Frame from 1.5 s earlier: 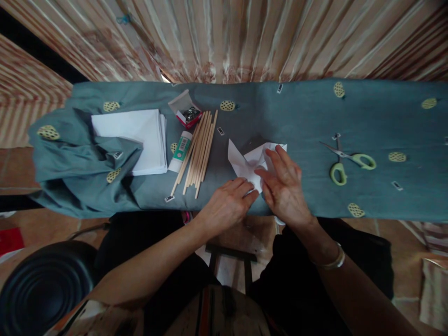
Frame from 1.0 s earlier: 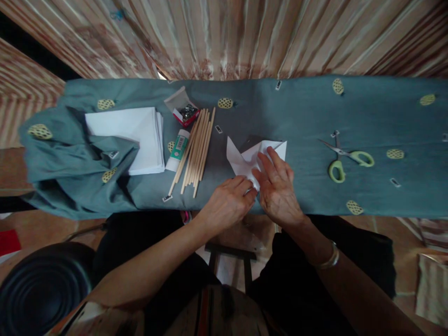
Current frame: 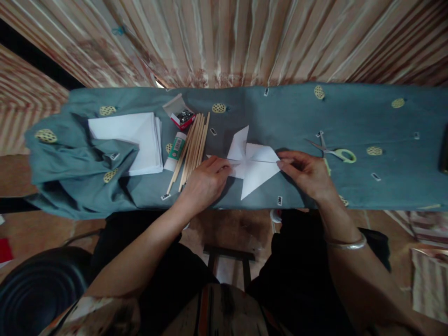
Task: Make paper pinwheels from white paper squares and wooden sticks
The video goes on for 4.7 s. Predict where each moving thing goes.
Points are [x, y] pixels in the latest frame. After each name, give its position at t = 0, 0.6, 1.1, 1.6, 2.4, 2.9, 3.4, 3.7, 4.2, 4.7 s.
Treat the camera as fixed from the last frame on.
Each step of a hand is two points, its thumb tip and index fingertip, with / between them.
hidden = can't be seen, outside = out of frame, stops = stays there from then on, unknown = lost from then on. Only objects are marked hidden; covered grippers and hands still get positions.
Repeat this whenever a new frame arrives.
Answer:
left hand: [228, 174]/[232, 173] [249, 194]/[247, 190] [246, 193]/[245, 193] [245, 195]/[253, 184] [244, 199]/[251, 192] stops
right hand: [278, 164]/[276, 157] [275, 174]/[273, 170] [265, 178]/[261, 175] [255, 174]/[251, 174] [252, 173]/[246, 172] [251, 172]/[243, 167] [252, 173]/[245, 171] [252, 177]/[236, 165] [251, 176]/[235, 165] [247, 182]/[235, 171]

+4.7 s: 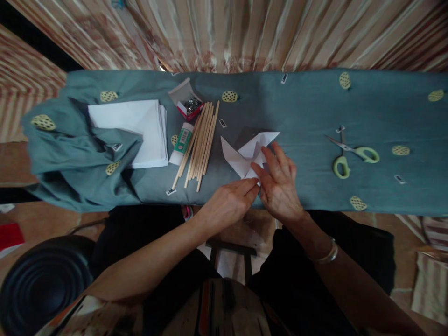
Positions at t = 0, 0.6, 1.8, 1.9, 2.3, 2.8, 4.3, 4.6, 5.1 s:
white paper pinwheel: [251, 161] [251, 162] [253, 159] [253, 159] [253, 158] [252, 158] [254, 156] [259, 155] [255, 157]
left hand: [253, 196]/[258, 191] [241, 176]/[246, 170] [249, 173]/[249, 169] [249, 173]/[249, 169] [249, 172]/[249, 169] [250, 169]/[250, 165] [238, 156]/[242, 152] [230, 153]/[234, 149] [257, 185]/[262, 178]
right hand: [258, 179]/[245, 166] [258, 175]/[242, 167] [263, 175]/[248, 162] [262, 175]/[247, 162] [269, 174]/[251, 159] [261, 175]/[244, 160] [282, 173]/[270, 148] [304, 160]/[302, 130] [274, 166]/[270, 164]

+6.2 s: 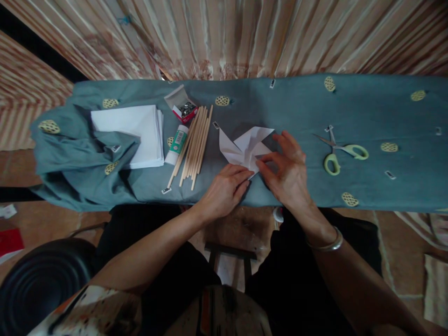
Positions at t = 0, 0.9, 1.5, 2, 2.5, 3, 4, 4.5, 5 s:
left hand: [249, 182]/[257, 176] [248, 181]/[258, 174] [248, 178]/[257, 172] [234, 158]/[232, 154] [235, 150]/[243, 155] [242, 160]/[243, 159] [251, 157]/[247, 148] [251, 158]/[243, 141] [251, 156]/[242, 138]
right hand: [260, 162]/[254, 152] [260, 174]/[249, 166] [254, 175]/[248, 166] [261, 167]/[251, 158] [257, 177]/[245, 166] [255, 176]/[249, 163] [258, 163]/[256, 164] [257, 161]/[255, 163] [256, 160]/[256, 163]

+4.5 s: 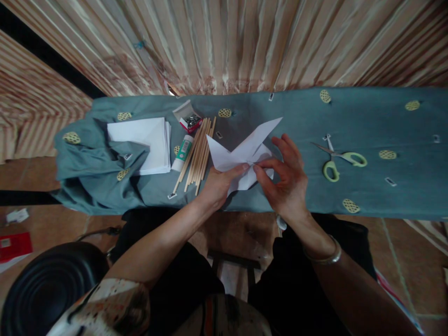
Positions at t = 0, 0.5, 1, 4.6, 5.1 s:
white paper pinwheel: [247, 161] [248, 161] [248, 157] [102, 113] [126, 115]
left hand: [252, 165]/[245, 150] [251, 163]/[243, 146] [251, 160]/[245, 148] [104, 120]/[95, 110] [129, 120]/[119, 110]

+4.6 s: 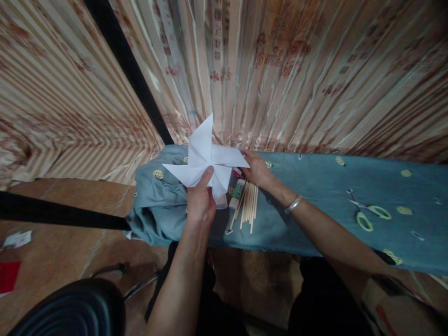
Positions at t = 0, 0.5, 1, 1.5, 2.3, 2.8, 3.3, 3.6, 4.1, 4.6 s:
white paper pinwheel: [210, 162] [226, 165] [271, 178] [284, 185] [290, 186] [295, 192] [300, 194] stops
small metal thumbtack: hidden [262, 170] [300, 192] [322, 196] [326, 194] [318, 201] [305, 200] stops
left hand: [214, 167]/[203, 159] [229, 169]/[220, 161] [279, 179]/[265, 174] [290, 187]/[278, 180] [296, 188]/[283, 180] [297, 195]/[291, 190] [303, 196]/[295, 190] [305, 198]/[297, 193] [303, 199]/[295, 193] [304, 202]/[296, 198]

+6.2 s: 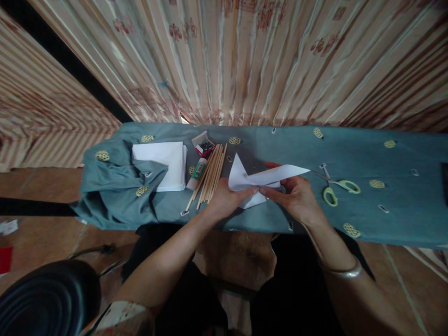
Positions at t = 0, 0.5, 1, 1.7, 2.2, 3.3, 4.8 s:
left hand: [260, 190]/[253, 183] [259, 184]/[251, 172] [260, 185]/[251, 176] [258, 182]/[253, 175] [258, 182]/[252, 179] stops

